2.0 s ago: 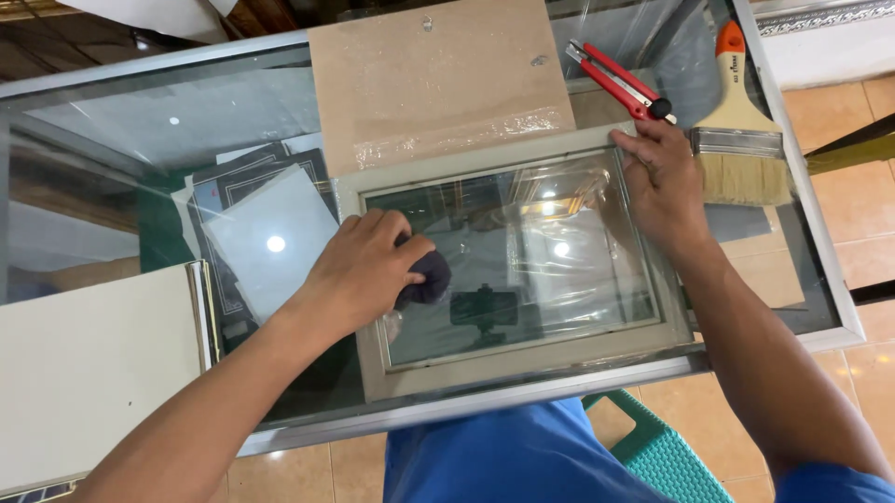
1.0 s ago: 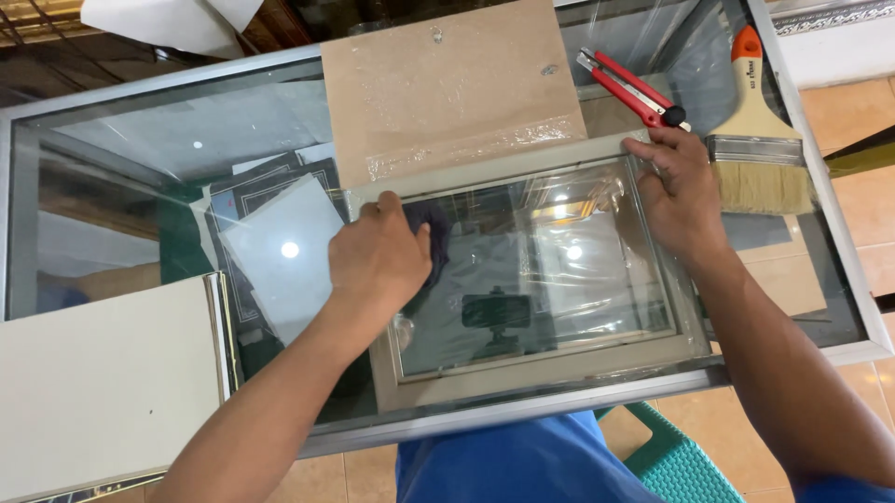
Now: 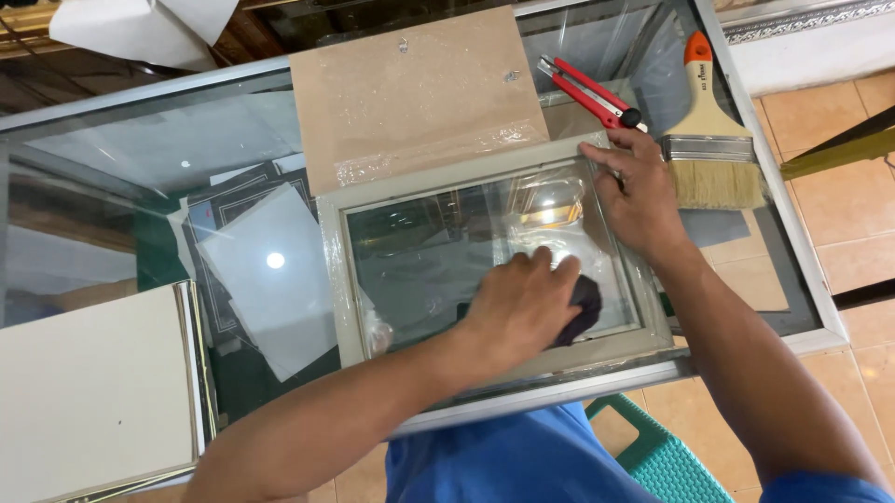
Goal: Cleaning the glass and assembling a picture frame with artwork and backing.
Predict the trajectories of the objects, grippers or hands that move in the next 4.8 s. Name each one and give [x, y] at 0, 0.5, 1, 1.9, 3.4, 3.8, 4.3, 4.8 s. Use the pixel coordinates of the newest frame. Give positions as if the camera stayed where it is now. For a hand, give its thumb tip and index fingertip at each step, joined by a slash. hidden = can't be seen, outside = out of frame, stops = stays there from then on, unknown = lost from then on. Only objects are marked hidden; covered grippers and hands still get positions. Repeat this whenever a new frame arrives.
dark navy cloth: [579, 307] [463, 295] [574, 254] [601, 210] [400, 241] [578, 207] [448, 256] [561, 216]
left hand: [568, 312]/[560, 276] [457, 301]/[449, 264] [566, 258]/[562, 214] [589, 211]/[567, 187] [385, 235]/[353, 234] [559, 203]/[543, 199] [438, 251]/[411, 249] [544, 208]/[533, 205]
right hand: [601, 179]/[583, 147] [604, 176]/[584, 146] [604, 177]/[585, 146] [610, 168]/[587, 144] [617, 157]/[591, 146] [608, 161]/[583, 147] [604, 182]/[581, 155] [611, 179]/[586, 154]

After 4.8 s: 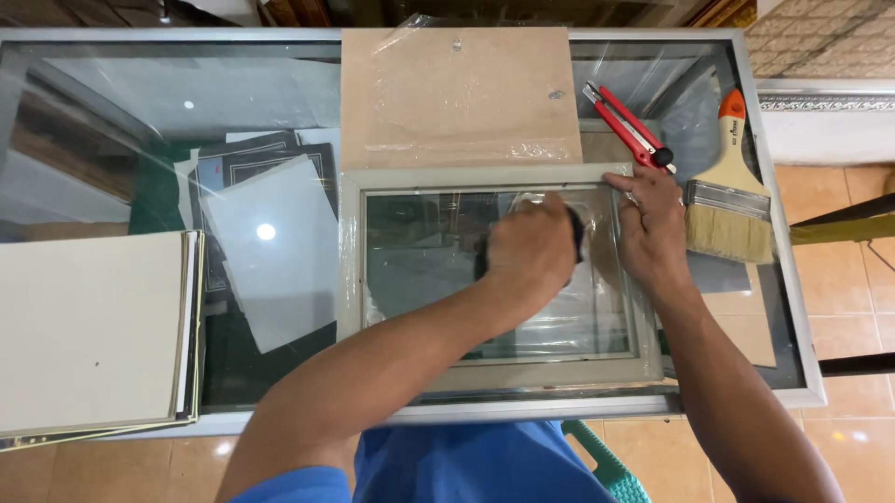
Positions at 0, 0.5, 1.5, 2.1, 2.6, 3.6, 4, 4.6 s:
dark navy cloth: [571, 233] [486, 258] [468, 252] [597, 222] [562, 314] [538, 321] [466, 310] [453, 290]
left hand: [556, 223]/[545, 218] [464, 249]/[461, 253] [444, 240]/[438, 242] [575, 212]/[570, 209] [552, 316]/[570, 275] [513, 317]/[552, 295] [426, 316]/[473, 283] [426, 290]/[465, 269]

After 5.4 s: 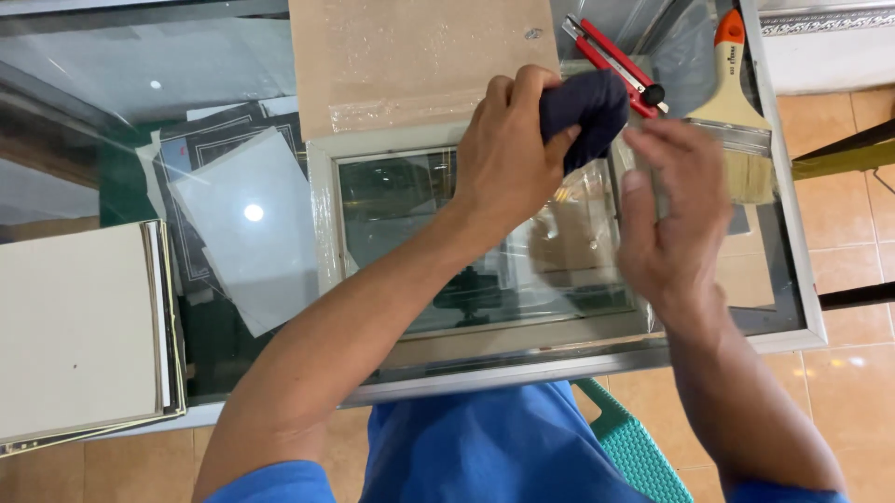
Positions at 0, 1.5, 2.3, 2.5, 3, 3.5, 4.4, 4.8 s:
dark navy cloth: [585, 112] [340, 188] [615, 292] [460, 309] [581, 250] [360, 304] [505, 207] [370, 188]
left hand: [563, 134]/[553, 85] [325, 150]/[319, 149] [320, 149]/[317, 153] stops
right hand: [630, 179]/[628, 138] [351, 205]/[345, 177] [631, 307]/[610, 283] [477, 321]/[452, 302] [584, 264]/[578, 233] [374, 321]/[347, 294] [505, 218]/[516, 180] [380, 201]/[372, 175]

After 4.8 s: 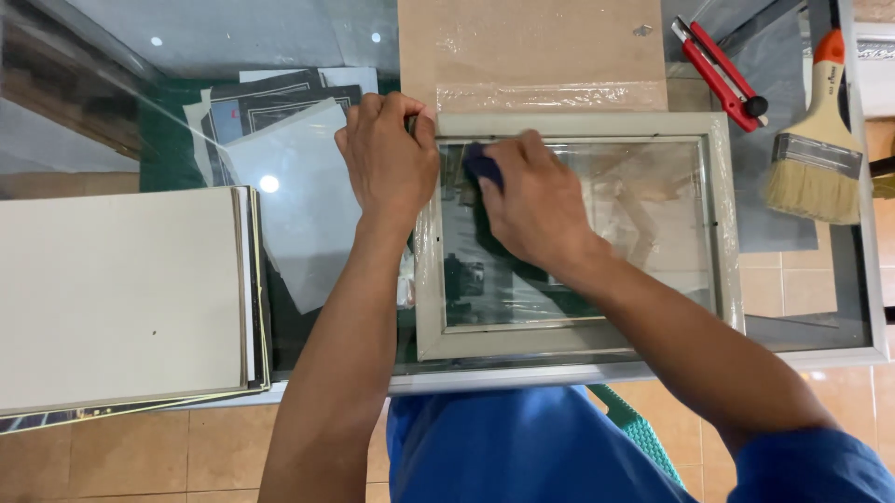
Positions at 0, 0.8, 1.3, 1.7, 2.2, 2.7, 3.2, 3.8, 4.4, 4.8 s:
dark navy cloth: [481, 166] [457, 159] [702, 150] [724, 316] outside [803, 15] stops
wide paintbrush with orange-tipped handle: [819, 138] [819, 138] [819, 138] [819, 138] [819, 138] [829, 147] [838, 148] [709, 254] [656, 295] [569, 330]
right hand: [490, 180]/[489, 153] [472, 174]/[451, 163] [716, 161]/[700, 141] [735, 325]/[713, 321] outside [810, 130]/[863, 123] [818, 128]/[848, 152] [682, 275]/[655, 262] [646, 340]/[612, 321] [581, 368]/[558, 339]

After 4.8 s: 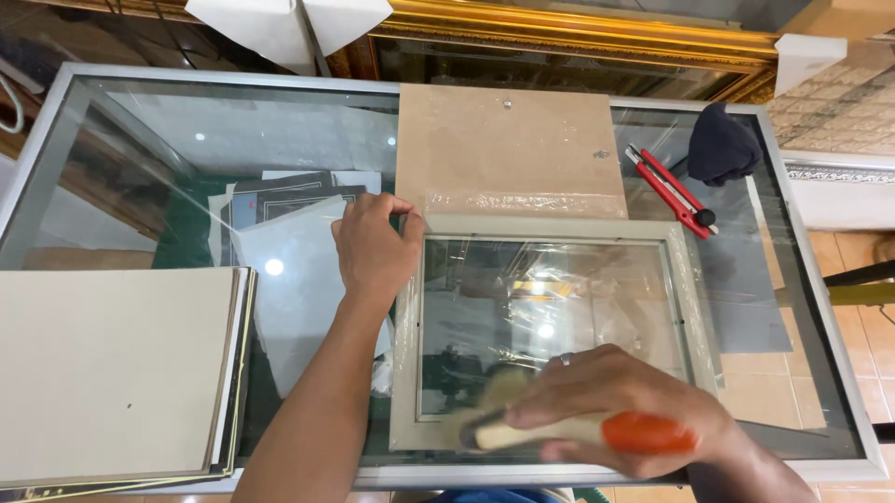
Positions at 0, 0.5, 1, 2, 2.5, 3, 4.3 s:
wide paintbrush with orange-tipped handle: [524, 423] [475, 429] [691, 369] [519, 298] [668, 276] [761, 258] [571, 245]
left hand: [415, 218]/[410, 219] [413, 213]/[409, 205] [421, 209]/[412, 220] [410, 210]/[409, 216] [410, 214]/[409, 217] [443, 226]/[416, 214] [427, 227]/[410, 211]
right hand: [541, 460]/[519, 431] [506, 479]/[467, 447] [701, 356]/[678, 337] [522, 292]/[519, 258] [678, 264]/[673, 241] [779, 239]/[773, 224] [583, 276]/[572, 242]

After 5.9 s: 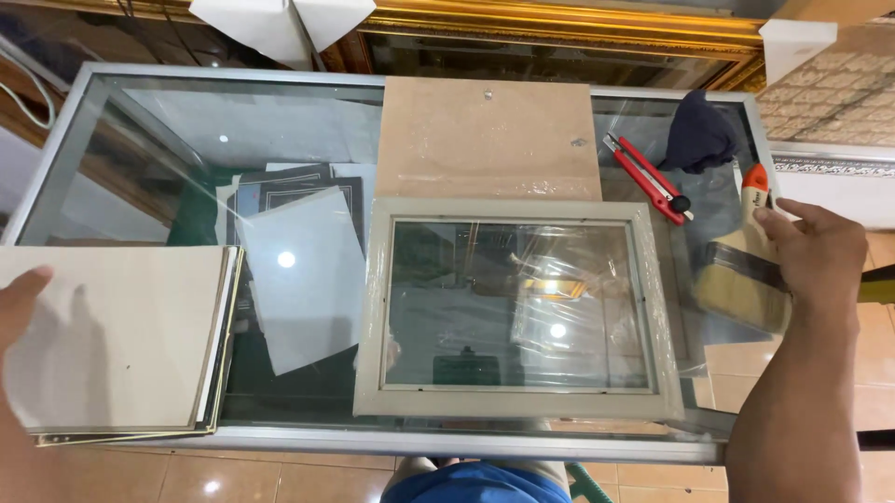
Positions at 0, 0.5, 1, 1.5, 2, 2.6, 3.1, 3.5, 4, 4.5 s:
wide paintbrush with orange-tipped handle: [748, 254] [737, 244] [729, 245] [751, 248] stops
tulip artwork sheet with plain cream back: [106, 338] [148, 315] [209, 281] [311, 225] [529, 233] [535, 277] [530, 312] [520, 314] stops
right hand: [763, 218]/[781, 206] [732, 212]/[749, 193] [733, 215]/[743, 197] [734, 233]/[688, 199] [653, 282]/[652, 284] [667, 295]/[681, 285] [655, 324]/[671, 289] [603, 353]/[620, 311] [608, 332]/[624, 285] [566, 205]/[569, 202]

